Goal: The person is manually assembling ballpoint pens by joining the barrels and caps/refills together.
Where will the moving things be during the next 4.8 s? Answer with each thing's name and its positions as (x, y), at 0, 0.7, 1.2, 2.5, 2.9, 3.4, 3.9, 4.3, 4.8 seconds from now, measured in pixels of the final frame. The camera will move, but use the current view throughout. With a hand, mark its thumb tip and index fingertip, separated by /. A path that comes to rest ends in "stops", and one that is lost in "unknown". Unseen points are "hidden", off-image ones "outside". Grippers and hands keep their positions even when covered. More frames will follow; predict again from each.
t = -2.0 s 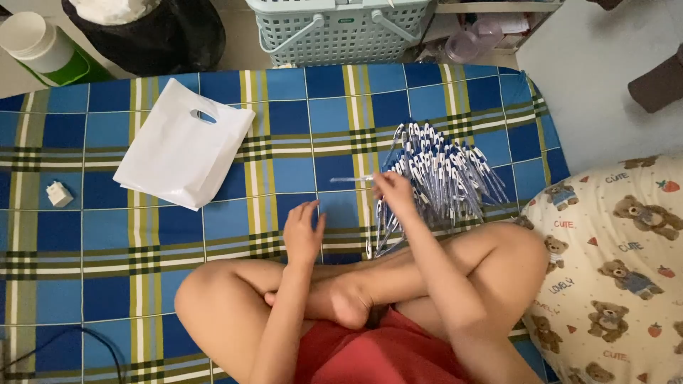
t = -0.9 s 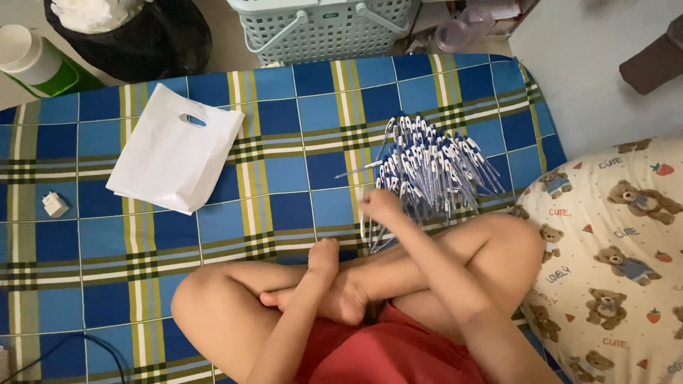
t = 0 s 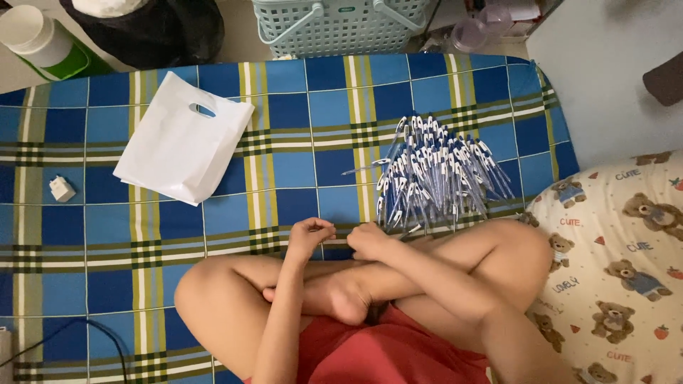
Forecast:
left hand: (337, 230)/(333, 227) (334, 229)/(334, 228) (340, 219)/(338, 213) (373, 144)/(379, 143) (344, 134)/(343, 130) (371, 167)/(370, 160) (377, 181)/(375, 175) (403, 236)/(383, 204) (404, 210)/(380, 179)
right hand: (354, 253)/(358, 248) (356, 249)/(363, 251) (345, 216)/(343, 220) (381, 140)/(380, 159) (400, 133)/(392, 145) (415, 131)/(404, 142) (402, 178)/(400, 179) (404, 220)/(405, 225) (409, 191)/(408, 192)

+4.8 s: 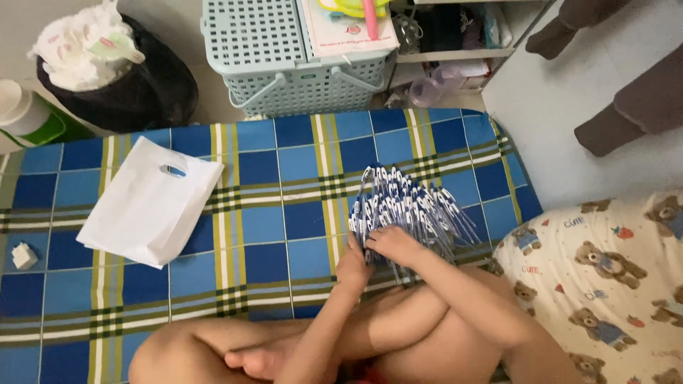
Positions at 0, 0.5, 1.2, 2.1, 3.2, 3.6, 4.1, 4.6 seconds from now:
blue and white ballpoint pen: hidden hidden hidden hidden (325, 238) (318, 265) (324, 267) (308, 258)
left hand: (374, 263)/(349, 232) (370, 242)/(355, 216) (367, 225)/(355, 222) (317, 210)/(320, 190) (330, 245)/(330, 235) (320, 264)/(323, 264) (322, 269)/(325, 263) (311, 259)/(319, 257)
right hand: (375, 245)/(374, 246) (378, 256)/(380, 256) (349, 266)/(354, 273) (385, 216)/(376, 209) (334, 263)/(325, 252) (327, 252)/(328, 250) (337, 233)/(334, 236) (330, 239)/(322, 251)

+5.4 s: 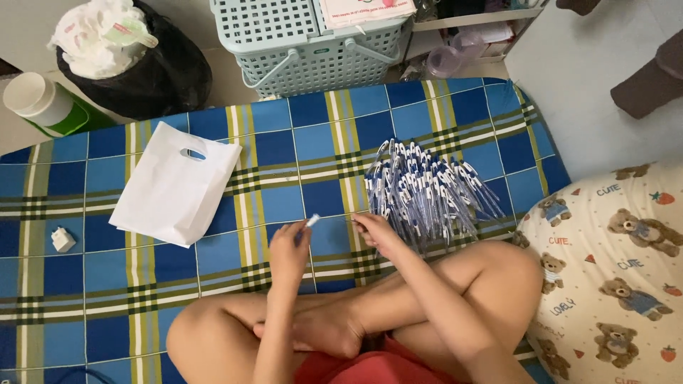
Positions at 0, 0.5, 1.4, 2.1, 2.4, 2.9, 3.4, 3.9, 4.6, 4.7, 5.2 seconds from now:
blue and white ballpoint pen: (304, 227) (329, 260) (267, 224) (262, 224) (256, 233) stops
blue and white ballpoint pen: hidden hidden hidden hidden (386, 203) (339, 237) (337, 241) (321, 229) (334, 226) (332, 227) (293, 221)
left hand: (309, 230)/(308, 226) (345, 250)/(348, 250) (273, 221)/(275, 221) (275, 218)/(257, 208) (316, 226)/(307, 214) (342, 239)/(345, 226) (341, 239)/(345, 232) (334, 229)/(332, 228) (335, 235)/(332, 235) (327, 230)/(332, 231) (302, 227)/(300, 228)
right hand: (350, 214)/(351, 223) (339, 233)/(340, 236) (401, 197)/(405, 194) (398, 205)/(406, 204) (379, 206)/(384, 202) (345, 215)/(346, 216) (384, 193)/(382, 194) (346, 214)/(341, 227) (342, 220)/(342, 234) (340, 218)/(343, 236) (350, 214)/(348, 225)

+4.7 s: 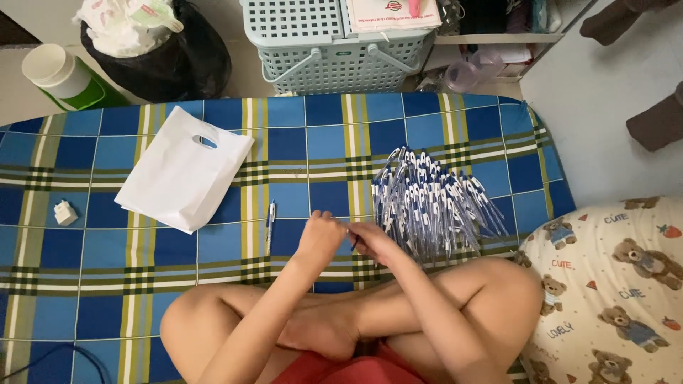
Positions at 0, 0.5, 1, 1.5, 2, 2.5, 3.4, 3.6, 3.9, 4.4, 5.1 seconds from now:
blue and white ballpoint pen: (338, 228) (305, 217) (340, 243) (322, 227) (283, 218) (287, 220) (276, 230) stops
blue and white ballpoint pen: hidden hidden hidden hidden hidden hidden (348, 237) (346, 238) (342, 238) (334, 234) (319, 231)
left hand: (332, 231)/(337, 232) (309, 225)/(307, 226) (355, 244)/(354, 248) (329, 234)/(327, 230) (286, 220)/(271, 209) (292, 220)/(277, 209) (350, 238)/(353, 230) (347, 241)/(350, 233) (342, 241)/(345, 231) (333, 237)/(341, 226) (327, 235)/(328, 233)
right hand: (346, 220)/(347, 238) (356, 217)/(353, 228) (347, 233)/(345, 238) (368, 226)/(371, 220) (404, 227)/(407, 233) (409, 231)/(410, 240) (362, 214)/(363, 217) (385, 201)/(382, 203) (401, 197)/(396, 200) (356, 214)/(354, 216) (354, 215)/(356, 223)

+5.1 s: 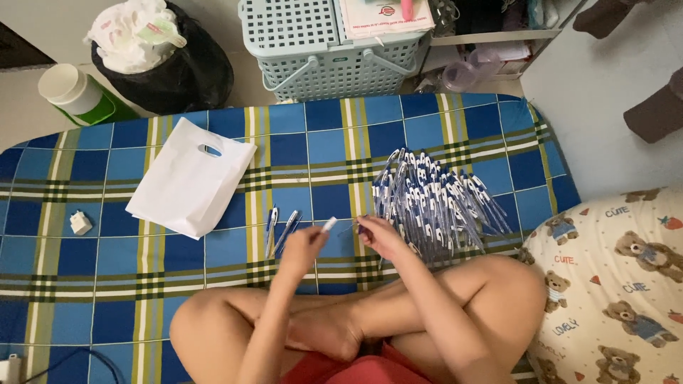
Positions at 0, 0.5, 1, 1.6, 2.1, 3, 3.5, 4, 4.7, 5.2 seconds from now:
blue and white ballpoint pen: (321, 233) (332, 246) (304, 226) (285, 221) (281, 227) stops
blue and white ballpoint pen: hidden hidden hidden hidden (347, 234) (346, 244) (346, 243) (340, 243) (337, 229) (309, 241)
left hand: (330, 237)/(331, 235) (341, 243)/(340, 243) (307, 227)/(308, 224) (282, 226)/(272, 216) (351, 232)/(354, 228) (354, 244)/(357, 240) (351, 241)/(360, 245) (350, 240)/(355, 241) (330, 231)/(336, 234) (308, 248)/(314, 238)
right hand: (356, 216)/(358, 224) (343, 229)/(345, 226) (378, 214)/(385, 212) (392, 220)/(399, 226) (356, 256)/(360, 255) (356, 222)/(357, 225) (355, 223)/(352, 223) (378, 208)/(375, 208) (355, 221)/(353, 221) (363, 216)/(360, 221)

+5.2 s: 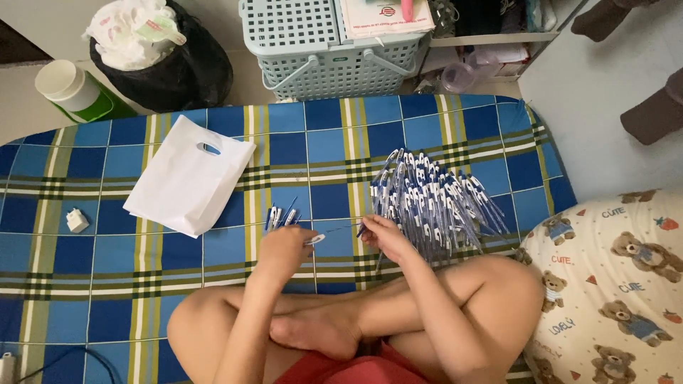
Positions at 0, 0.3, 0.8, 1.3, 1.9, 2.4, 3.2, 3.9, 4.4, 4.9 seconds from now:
blue and white ballpoint pen: (308, 242) (310, 233) (330, 253) (310, 233) (282, 218) (283, 234) stops
blue and white ballpoint pen: hidden hidden hidden hidden hidden (355, 229) (347, 249) (346, 244) (332, 243) (325, 238)
left hand: (307, 249)/(314, 239) (321, 235)/(319, 234) (344, 245)/(341, 244) (323, 234)/(321, 231) (286, 222)/(277, 212) (339, 226)/(340, 222) (355, 240)/(356, 235) (351, 240)/(352, 239) (338, 242)/(339, 240) (337, 241)/(336, 238)
right hand: (363, 217)/(359, 222) (356, 223)/(354, 227) (345, 232)/(349, 222) (374, 214)/(381, 215) (394, 221)/(399, 226) (359, 250)/(359, 253) (351, 227)/(354, 230) (378, 204)/(375, 211) (368, 212)/(374, 208) (362, 216)/(367, 211)

